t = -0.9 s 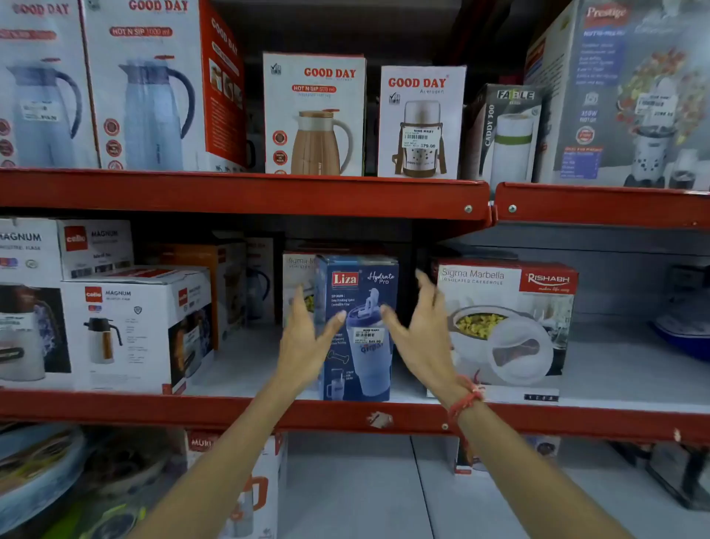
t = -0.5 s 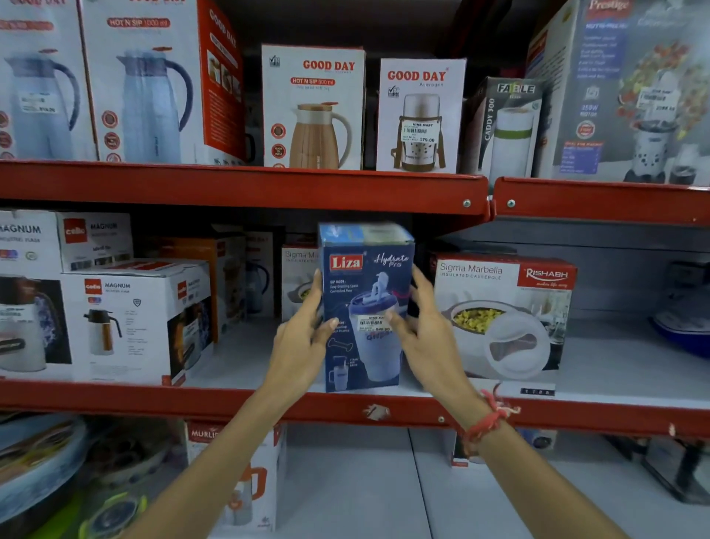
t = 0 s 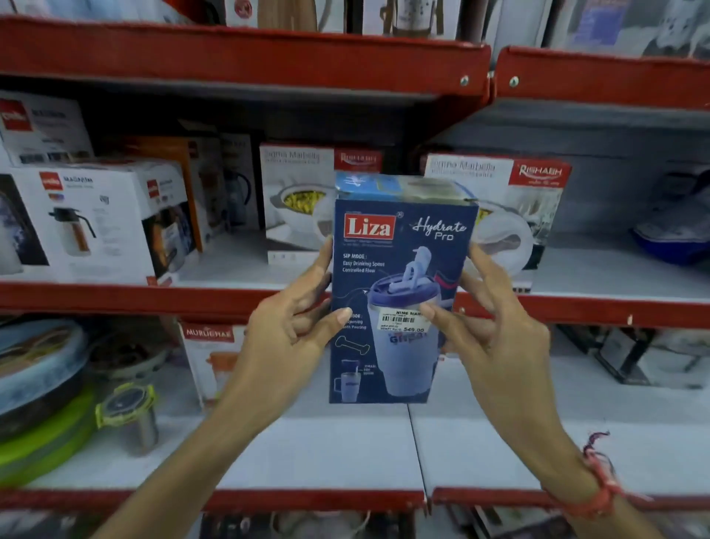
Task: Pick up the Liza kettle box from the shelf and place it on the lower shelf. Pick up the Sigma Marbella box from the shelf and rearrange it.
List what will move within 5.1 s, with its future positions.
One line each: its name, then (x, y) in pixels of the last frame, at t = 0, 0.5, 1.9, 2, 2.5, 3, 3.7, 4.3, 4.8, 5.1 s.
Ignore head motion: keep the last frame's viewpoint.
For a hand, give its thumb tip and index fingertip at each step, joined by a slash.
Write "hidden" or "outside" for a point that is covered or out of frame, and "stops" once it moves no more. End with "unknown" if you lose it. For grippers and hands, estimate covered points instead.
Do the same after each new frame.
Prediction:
blue Liza Hydrate Pro box: (394, 290) (391, 409) (384, 378) stops
white and red Sigma Marbella casserole box: (498, 220) (498, 220) (498, 220) (490, 216) (457, 207) (423, 239) (343, 204) (330, 217) stops
left hand: (343, 312)/(334, 241) (354, 428)/(353, 395) (443, 230)/(407, 202) (443, 233)/(415, 210) (385, 237)/(376, 209) (318, 292)/(311, 239) (290, 220)/(284, 191) (279, 240)/(268, 214) (263, 265)/(242, 238) (332, 389)/(312, 356)
right hand: (429, 308)/(463, 237) (419, 429)/(432, 389) (531, 230)/(568, 222) (523, 233)/(533, 226) (518, 239)/(534, 198) (534, 307)/(537, 239) (400, 235)/(414, 202) (384, 242)/(397, 208) (400, 266)/(411, 242) (394, 389)/(424, 355)

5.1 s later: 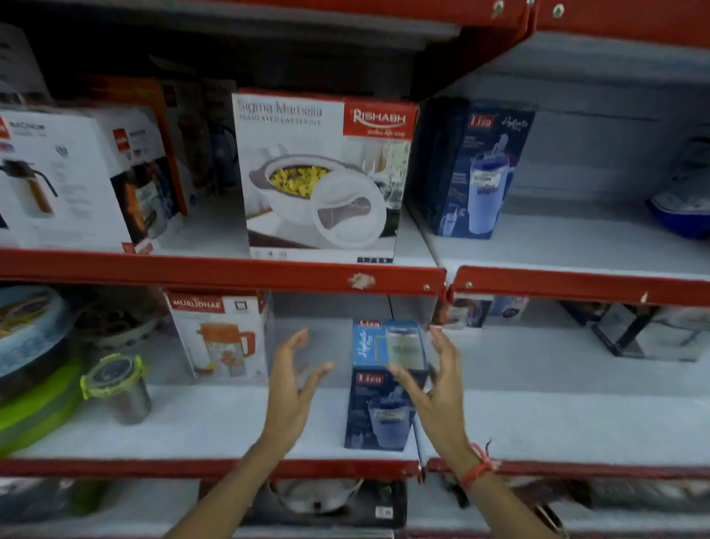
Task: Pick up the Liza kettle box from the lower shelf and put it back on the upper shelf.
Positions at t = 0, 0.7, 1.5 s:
blue Liza Hydrate Pro box: (384, 386) (383, 369) (505, 197)
left hand: (329, 366)/(307, 331) (345, 365)/(346, 331) (441, 181)/(443, 145)
right hand: (394, 367)/(426, 331) (429, 367)/(423, 310) (575, 193)/(560, 136)

